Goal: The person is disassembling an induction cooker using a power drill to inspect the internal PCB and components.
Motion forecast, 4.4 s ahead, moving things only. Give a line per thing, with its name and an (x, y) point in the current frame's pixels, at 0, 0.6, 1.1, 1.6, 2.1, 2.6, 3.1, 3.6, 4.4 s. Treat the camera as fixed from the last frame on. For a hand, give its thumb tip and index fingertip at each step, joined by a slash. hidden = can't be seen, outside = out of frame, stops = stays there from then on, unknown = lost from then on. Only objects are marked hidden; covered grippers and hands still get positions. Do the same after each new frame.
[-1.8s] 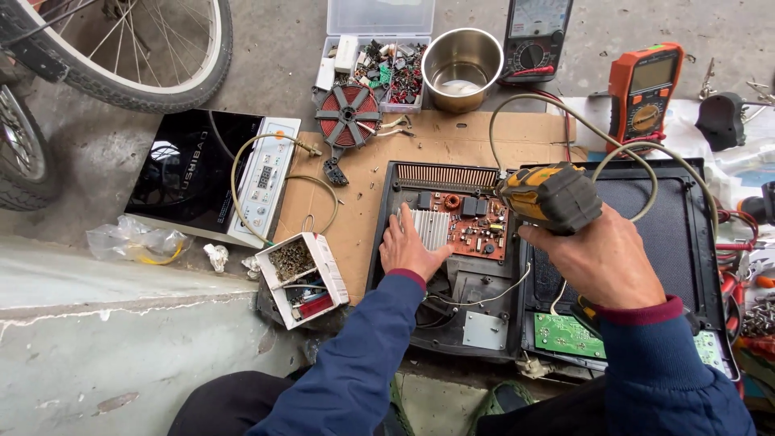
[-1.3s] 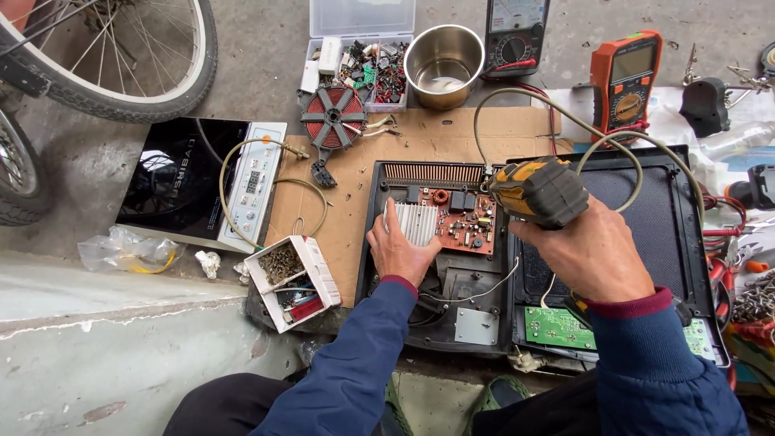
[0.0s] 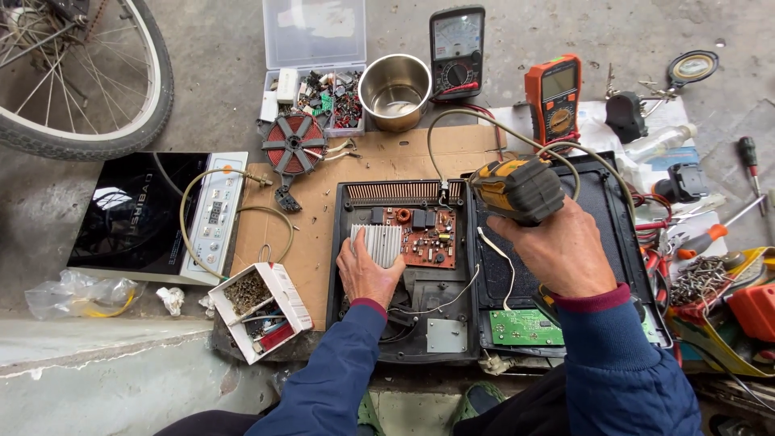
yellow and black cordless drill: (518, 193) (632, 184) outside outside outside outside outside stops
left hand: (400, 259)/(362, 228) (378, 246)/(378, 223) (377, 248)/(388, 229) (384, 260)/(385, 241) (414, 273)/(421, 253) (432, 237)/(428, 216) (469, 163)/(476, 169) (424, 191)/(427, 167) (420, 229)/(419, 211)
right hand: (497, 215)/(519, 196) (571, 235)/(635, 205) outside outside outside outside outside outside outside/(647, 408)

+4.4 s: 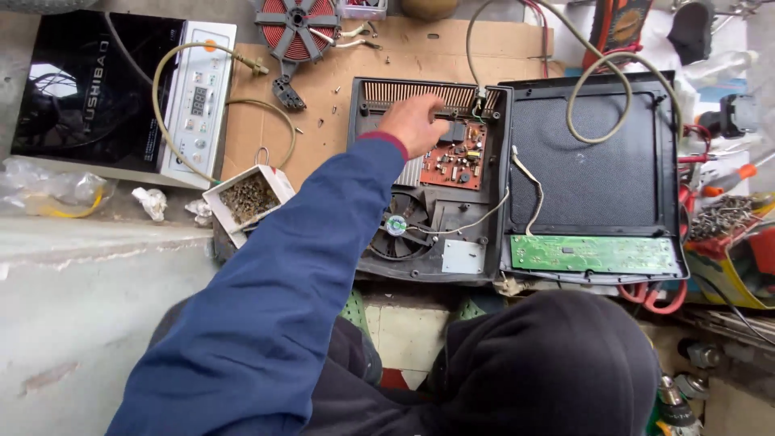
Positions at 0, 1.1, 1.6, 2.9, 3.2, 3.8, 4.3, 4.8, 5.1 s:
brown circuit board with heatsink: (441, 157) (441, 157) (441, 157) (425, 136) (428, 142) stops
grey power cord: (596, 58) (596, 58) (596, 58) (590, 41) (598, 43) (591, 29) (585, 12) (585, 21) (580, 24)
left hand: (446, 127)/(444, 108) (416, 168)/(368, 126) (415, 145)/(360, 98) (415, 168)/(364, 117) (415, 177)/(371, 129) (417, 181)/(375, 139) stops
right hand: (620, 346)/(617, 324) (455, 242)/(469, 222) (472, 203)/(480, 197) (468, 89)/(471, 100) (471, 95)/(483, 102) (472, 86)/(476, 92) (484, 96)/(477, 96) (478, 105)/(476, 105) (479, 95)/(480, 96)

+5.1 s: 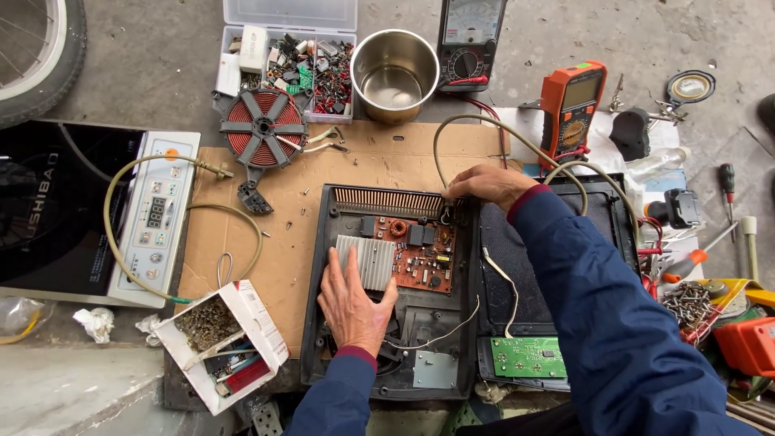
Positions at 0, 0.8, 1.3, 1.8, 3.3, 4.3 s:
brown circuit board with heatsink: (398, 253) (403, 258) (398, 255) (399, 254) (398, 261) (420, 278)
grey power cord: (545, 156) (545, 159) (544, 160) (539, 165) (545, 166) (590, 153)
black plastic cooker base housing: (400, 298) (400, 298) (399, 300) (401, 299) (401, 306) (412, 324)
right hand: (451, 193)/(451, 190) (439, 193)/(446, 197) (438, 177)/(439, 174) (441, 178)/(446, 182) (449, 176)/(447, 184) (489, 170)/(483, 177)

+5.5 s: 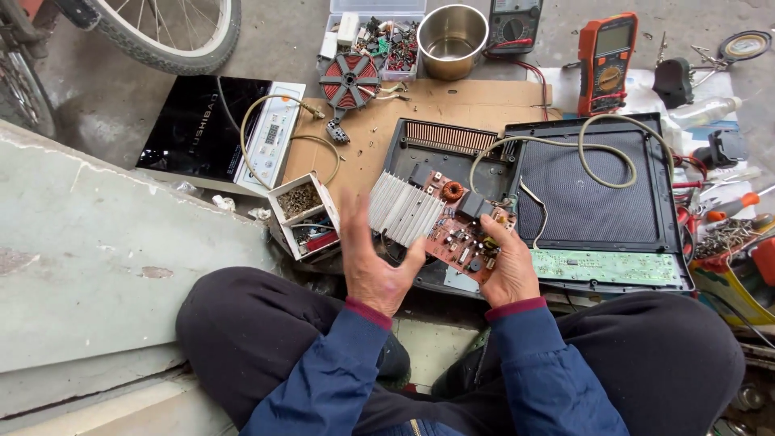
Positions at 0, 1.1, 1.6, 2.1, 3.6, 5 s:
brown circuit board with heatsink: (441, 222) (391, 224) (394, 217) (395, 220) stops
left hand: (419, 242)/(361, 189) (382, 197)/(365, 201) (376, 187)/(360, 199) (373, 202)/(369, 197) (377, 205)/(369, 199) (368, 203)/(366, 202)
right hand: (486, 220)/(492, 214) (429, 244)/(429, 240) (418, 248)/(415, 256) (417, 253)/(414, 263) (417, 255)/(423, 269) (413, 255)/(424, 271)

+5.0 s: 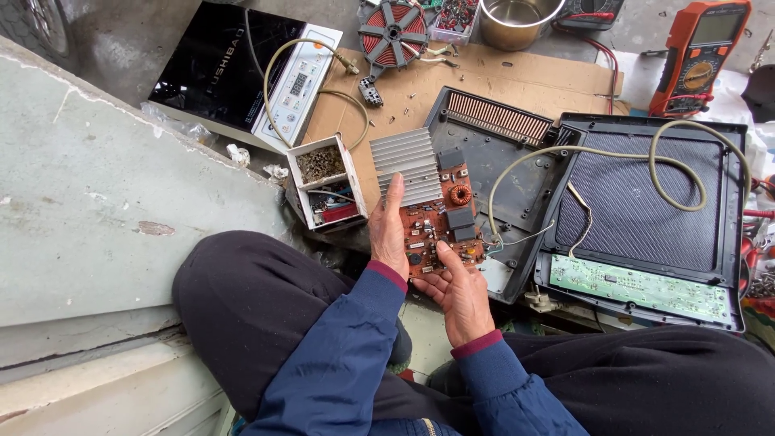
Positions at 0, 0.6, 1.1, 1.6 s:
right hand: (440, 241)/(446, 261) (440, 241)/(447, 261) (442, 238)/(446, 256) (448, 242)/(440, 247)

